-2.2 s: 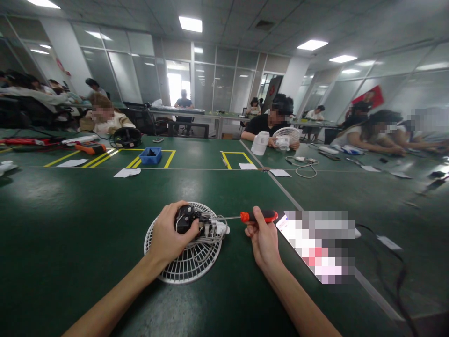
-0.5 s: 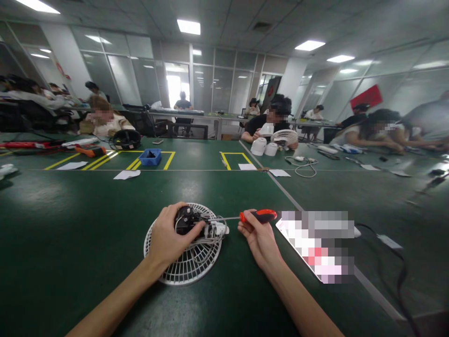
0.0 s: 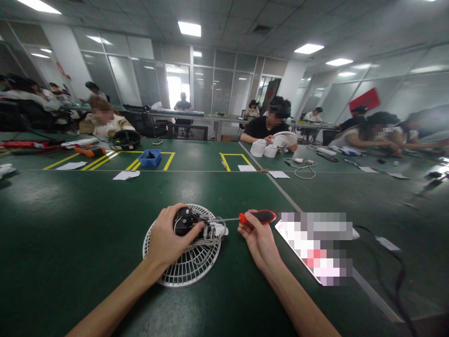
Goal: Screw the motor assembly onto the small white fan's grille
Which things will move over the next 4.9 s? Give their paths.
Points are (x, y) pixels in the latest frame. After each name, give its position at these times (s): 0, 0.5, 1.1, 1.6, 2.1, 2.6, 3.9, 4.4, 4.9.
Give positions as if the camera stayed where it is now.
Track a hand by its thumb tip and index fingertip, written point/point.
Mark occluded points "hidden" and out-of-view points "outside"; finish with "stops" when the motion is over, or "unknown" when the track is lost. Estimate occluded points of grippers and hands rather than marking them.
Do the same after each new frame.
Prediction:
right hand: (245, 212)/(250, 211) (246, 210)/(248, 215) (249, 209)/(250, 215) (247, 213)/(251, 210) (247, 212)/(251, 207) (246, 211)/(242, 209) (248, 209)/(249, 214) (250, 208)/(256, 208) (254, 208)/(259, 207)

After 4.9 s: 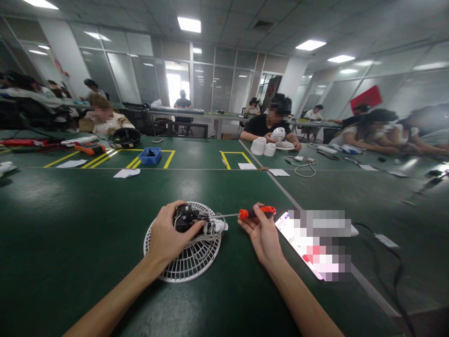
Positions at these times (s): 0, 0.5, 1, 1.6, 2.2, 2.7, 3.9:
orange and black screwdriver: (249, 213) (249, 213) (247, 212) (249, 212) (249, 214) (250, 215) (259, 222)
right hand: (254, 206)/(259, 205) (252, 210)/(259, 206) (250, 209)/(258, 206) (253, 205)/(256, 205) (254, 215)/(259, 205) (254, 219)/(258, 203) (262, 207)/(265, 213)

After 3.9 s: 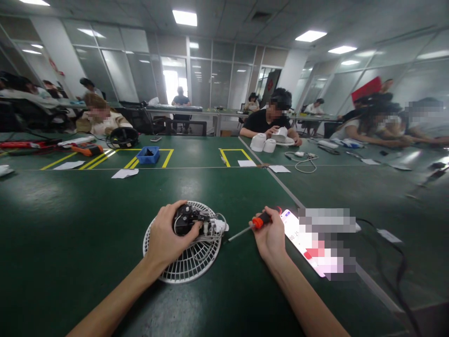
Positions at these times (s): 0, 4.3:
white fan grille with motor assembly: (187, 239) (28, 248)
right hand: (264, 205)/(267, 211) (235, 223)/(233, 219)

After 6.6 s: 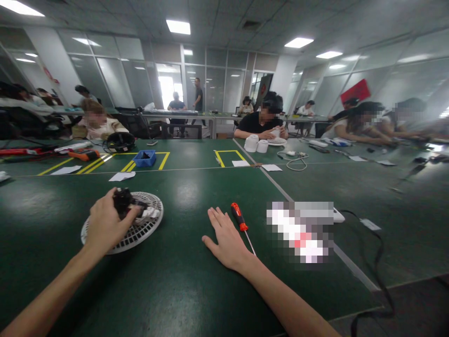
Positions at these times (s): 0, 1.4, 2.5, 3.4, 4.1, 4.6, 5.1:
white fan grille with motor assembly: (126, 219) (197, 208) stops
orange and black screwdriver: (241, 223) (241, 223) (241, 223) (241, 223) (238, 218) (239, 208) (240, 206)
left hand: (137, 203)/(119, 190) (217, 221)/(206, 193) (202, 236)/(213, 222) (200, 225)/(202, 218) (201, 226)/(199, 223) stops
right hand: (203, 237)/(206, 210) (219, 224)/(214, 206) (203, 242)/(195, 240) (240, 209)/(238, 198) (236, 215)/(239, 202) (248, 204)/(257, 193) (251, 204)/(260, 194)

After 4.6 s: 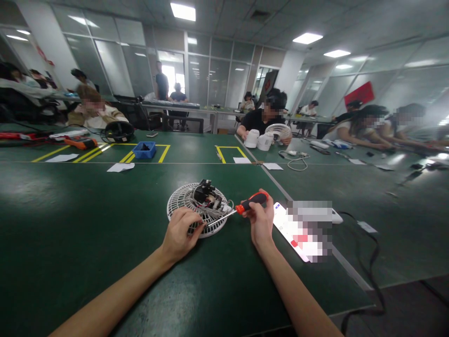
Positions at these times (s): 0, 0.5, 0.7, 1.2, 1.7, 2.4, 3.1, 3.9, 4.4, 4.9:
white fan grille with motor assembly: (199, 207) (199, 207) (199, 207) (199, 207) (199, 207) (199, 207) (199, 208) (192, 214) stops
orange and black screwdriver: (246, 206) (246, 204) (246, 203) (245, 203) (238, 199) (252, 200) (259, 202) (251, 203) stops
left hand: (202, 222)/(201, 220) (203, 222)/(202, 222) (203, 222)/(202, 222) (202, 221)/(200, 219) (197, 218)/(195, 215) (201, 221)/(190, 196) (200, 214)/(189, 188) (197, 221)/(185, 195) stops
right hand: (250, 202)/(259, 191) (253, 202)/(262, 192) (252, 201)/(263, 191) (248, 196)/(254, 193) (243, 198)/(248, 196) (258, 192)/(262, 198) (263, 195)/(267, 201) (255, 194)/(261, 200) (259, 203)/(263, 203) (262, 202)/(261, 202)

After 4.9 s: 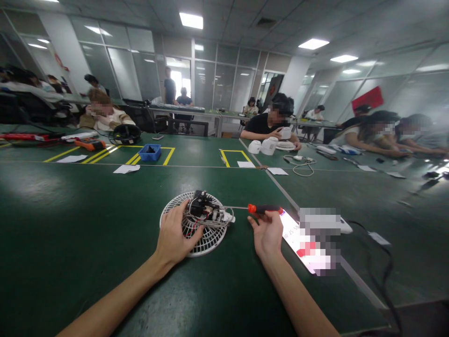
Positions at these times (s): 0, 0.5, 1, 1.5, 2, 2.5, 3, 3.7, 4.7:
white fan grille with motor assembly: (195, 220) (195, 219) (196, 221) (196, 220) (196, 221) (195, 220) (192, 225) (185, 232) (185, 233)
orange and black screwdriver: (257, 209) (257, 209) (258, 209) (258, 211) (257, 209) (258, 210) (253, 208) (249, 211) (246, 210)
left hand: (200, 224)/(189, 200) (200, 224)/(189, 199) (196, 219)/(190, 201) (190, 215)/(188, 201) (192, 215)/(188, 201) (193, 214)/(188, 203) (200, 218)/(185, 207) (194, 212)/(188, 200) (194, 212)/(189, 200)
right hand: (266, 209)/(266, 209) (265, 206)/(266, 206) (268, 205)/(269, 204) (264, 201)/(267, 206) (259, 200)/(263, 208) (262, 200)/(269, 203) (256, 207)/(264, 206) (251, 201)/(261, 202) (251, 209)/(256, 205)

